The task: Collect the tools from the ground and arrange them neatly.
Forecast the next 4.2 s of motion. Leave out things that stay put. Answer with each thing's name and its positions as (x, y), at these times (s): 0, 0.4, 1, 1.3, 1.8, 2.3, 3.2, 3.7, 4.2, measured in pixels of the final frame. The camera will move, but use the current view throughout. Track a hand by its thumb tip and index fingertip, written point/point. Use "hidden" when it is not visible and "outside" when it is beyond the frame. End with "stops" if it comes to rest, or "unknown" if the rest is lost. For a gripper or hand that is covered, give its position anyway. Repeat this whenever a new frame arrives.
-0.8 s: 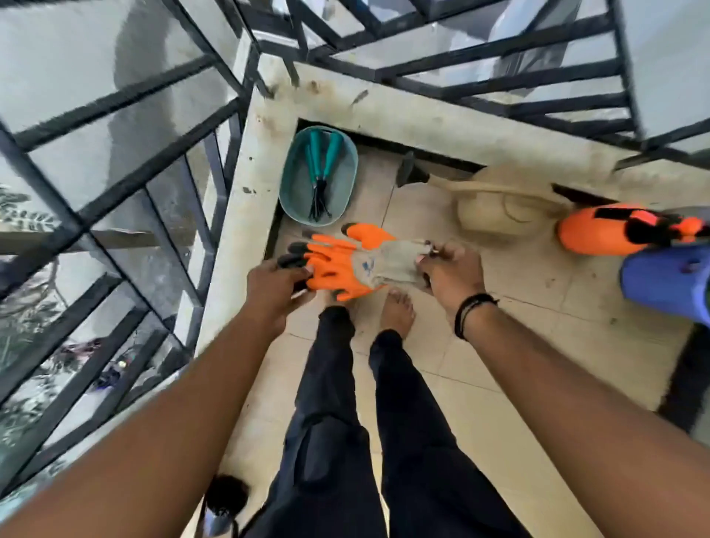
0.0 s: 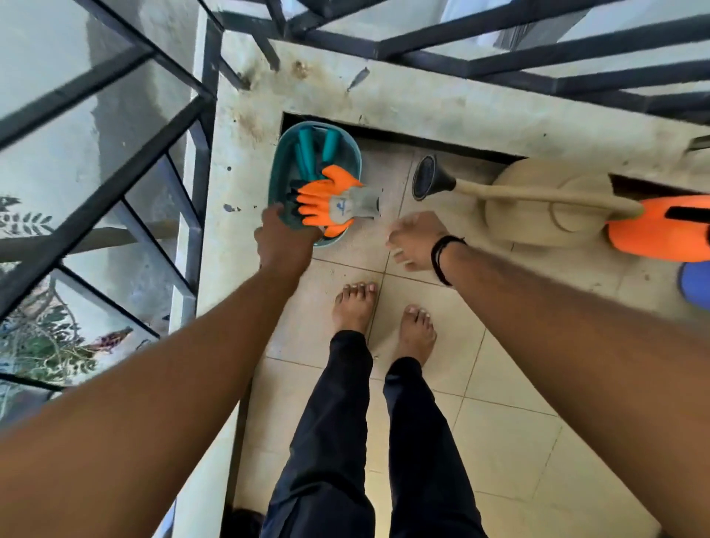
left hand: (325, 228)/(283, 209) (437, 392)/(441, 381) unknown
right hand: (397, 234)/(391, 228) (614, 365)/(607, 367) unknown

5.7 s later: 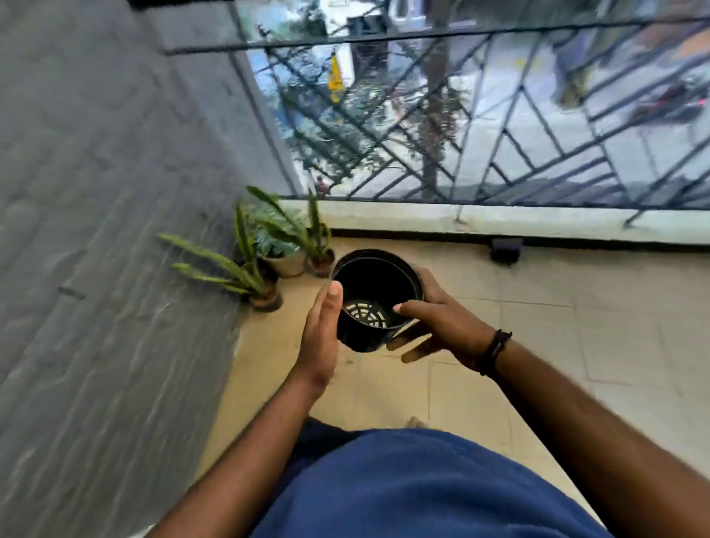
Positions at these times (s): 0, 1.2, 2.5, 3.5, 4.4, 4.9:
small black plastic pot: (374, 300) outside (683, 261) (683, 261) (683, 261) hidden
left hand: (349, 281)/(364, 277) outside (672, 258)/(669, 258) outside (583, 234)/(582, 235) (529, 266)/(531, 267)
right hand: (404, 310)/(406, 278) outside (691, 269)/(704, 273) outside (586, 241)/(587, 248) (523, 257)/(527, 254)

